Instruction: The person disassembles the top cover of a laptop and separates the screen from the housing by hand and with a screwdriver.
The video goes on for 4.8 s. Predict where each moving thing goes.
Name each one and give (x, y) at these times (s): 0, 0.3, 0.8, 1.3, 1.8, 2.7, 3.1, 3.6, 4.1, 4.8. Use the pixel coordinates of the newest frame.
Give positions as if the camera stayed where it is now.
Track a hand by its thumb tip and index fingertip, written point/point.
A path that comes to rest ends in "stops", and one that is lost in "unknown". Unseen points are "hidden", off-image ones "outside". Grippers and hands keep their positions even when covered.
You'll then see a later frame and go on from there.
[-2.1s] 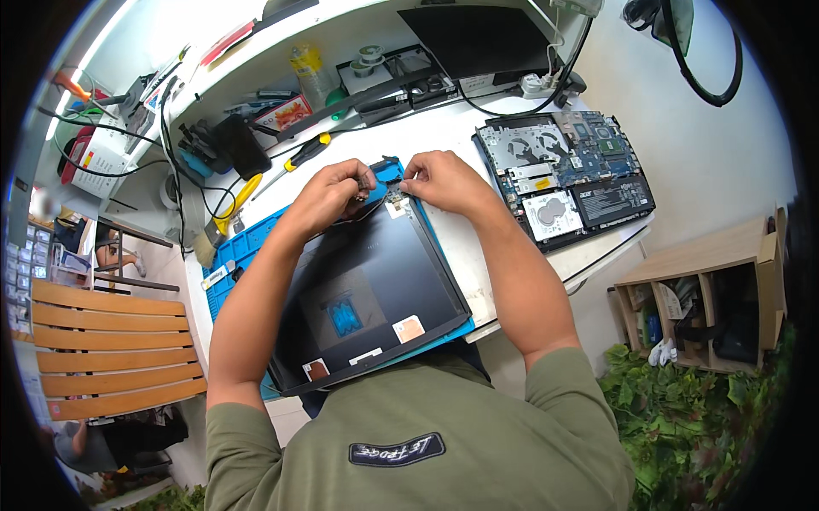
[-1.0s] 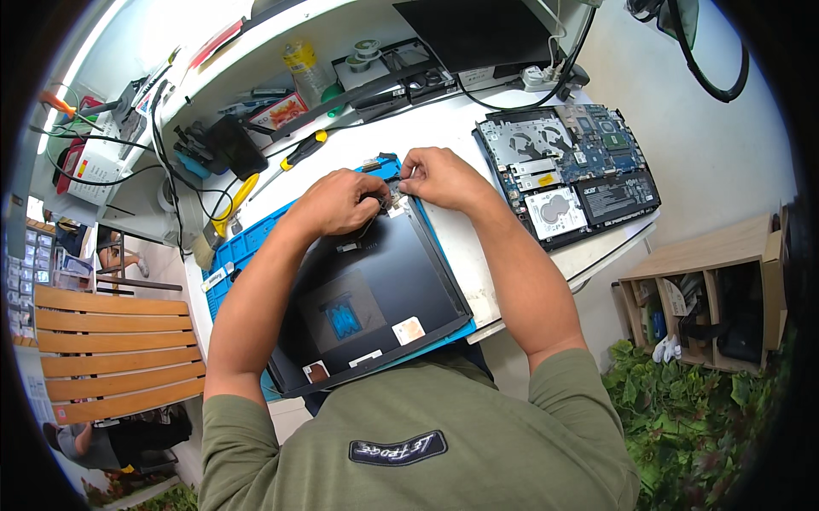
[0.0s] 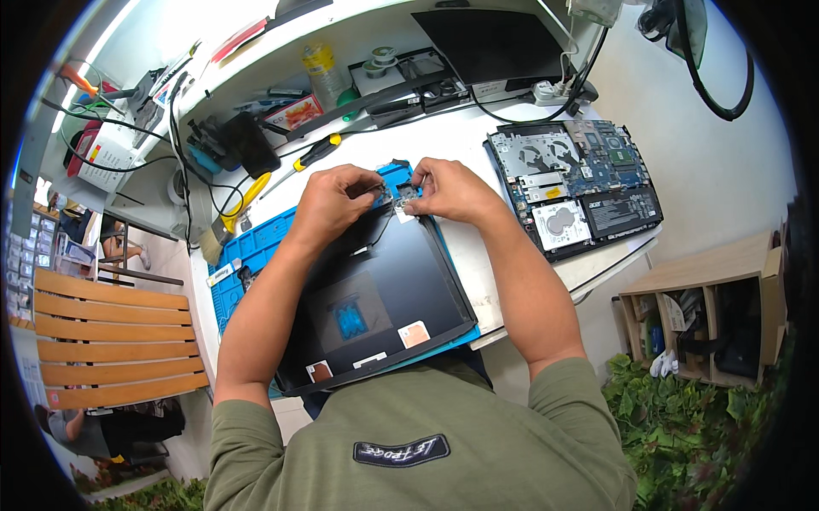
metal laptop hinge: (398, 195) (375, 180) (399, 190) (425, 168) (410, 181) (410, 200) stops
left hand: (373, 195)/(376, 182) (366, 182)/(373, 170) (390, 192)/(401, 185) (408, 179)/(410, 163) (403, 170)/(408, 165) (400, 197)/(393, 184) (403, 196)/(395, 179) stops
right hand: (411, 211)/(419, 190) (422, 184)/(427, 176) (408, 174)/(403, 173) (436, 162)/(436, 154) (429, 186)/(420, 172) (422, 201)/(429, 202) (420, 203)/(429, 204) (422, 190)/(427, 203) (427, 206)/(427, 204) (426, 203)/(425, 202)

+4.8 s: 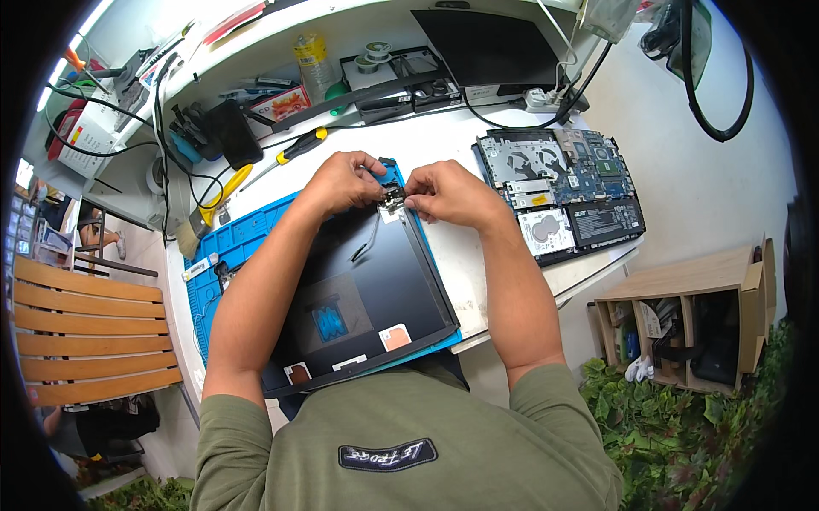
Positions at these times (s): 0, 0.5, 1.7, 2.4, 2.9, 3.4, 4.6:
metal laptop hinge: (393, 197) (391, 185) (379, 163) (380, 175) (387, 180) (391, 182) (236, 279)
left hand: (382, 195)/(382, 176) (387, 176)/(386, 172) (361, 178)/(363, 177) (359, 165)/(353, 161) (368, 167)/(361, 161) (375, 167)/(368, 161) (220, 266)/(225, 263)
right hand: (410, 203)/(409, 203) (399, 168)/(392, 161) (386, 162)/(375, 172) (385, 171)/(384, 187) (391, 167)/(392, 182) (394, 169)/(398, 183) (258, 280)/(265, 266)

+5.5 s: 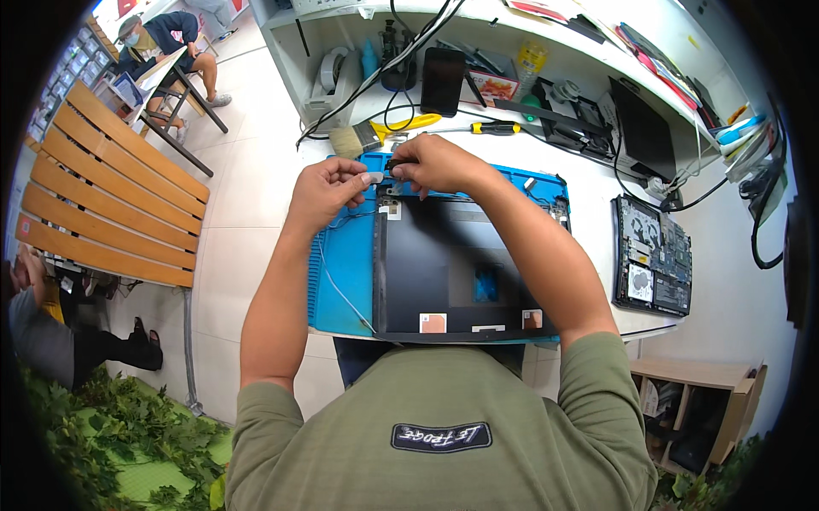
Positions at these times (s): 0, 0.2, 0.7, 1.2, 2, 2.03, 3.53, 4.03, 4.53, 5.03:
metal laptop hinge: (388, 181) (395, 183) (379, 181) (375, 186) (378, 191) (380, 190) (432, 216) (553, 199) stops
left hand: (366, 177)/(363, 172) (369, 169)/(368, 161) (368, 170)/(368, 165) (363, 171)/(364, 169) (366, 181)/(364, 178) (368, 180)/(366, 176) (424, 197)/(418, 191) (546, 188)/(539, 184) (542, 190)/(535, 185) (540, 192)/(529, 188)
right hand: (394, 171)/(395, 174) (395, 173)/(395, 172) (404, 164)/(408, 160) (436, 226)/(429, 206) (467, 257)/(465, 243) (462, 260)/(460, 245) (510, 186)/(504, 185) (568, 204)/(561, 207) (561, 208)/(560, 210) (555, 212)/(562, 211)

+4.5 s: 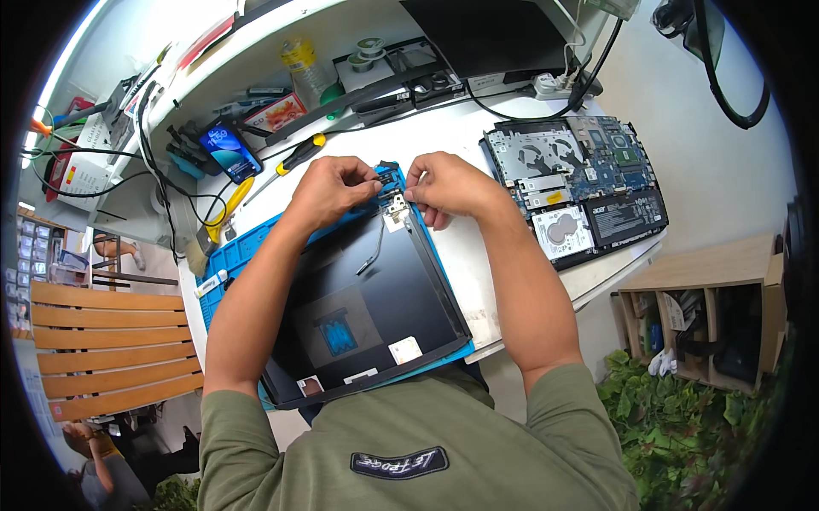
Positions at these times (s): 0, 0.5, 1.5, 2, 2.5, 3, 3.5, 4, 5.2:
left hand: (377, 188)/(370, 185) (378, 190)/(368, 191) (390, 226)/(390, 216) (390, 233)/(394, 216) (384, 229)/(390, 211) (371, 228)/(389, 215) (381, 230)/(380, 215) (381, 224)/(379, 211) (368, 216)/(364, 207)

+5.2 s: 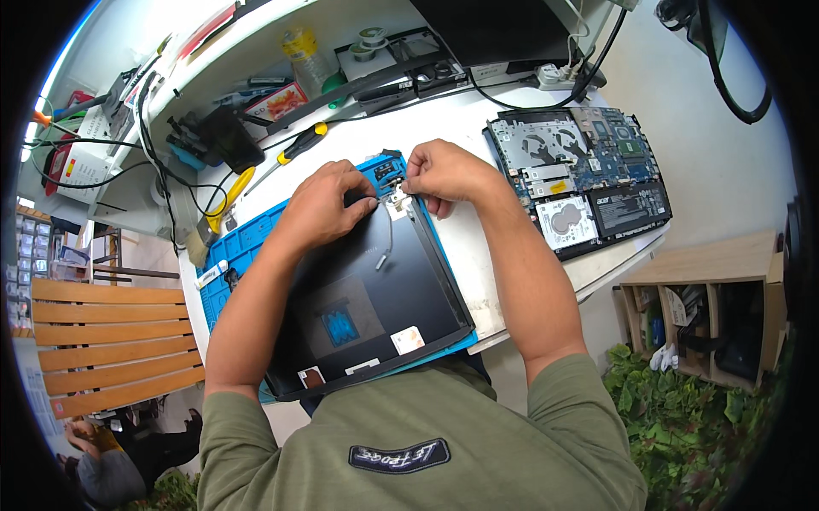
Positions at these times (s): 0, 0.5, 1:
thin display cable with connector: (390, 236) (414, 228) (430, 220)
left hand: (370, 205)/(366, 196) (373, 227)/(383, 211) (405, 238)/(397, 213)

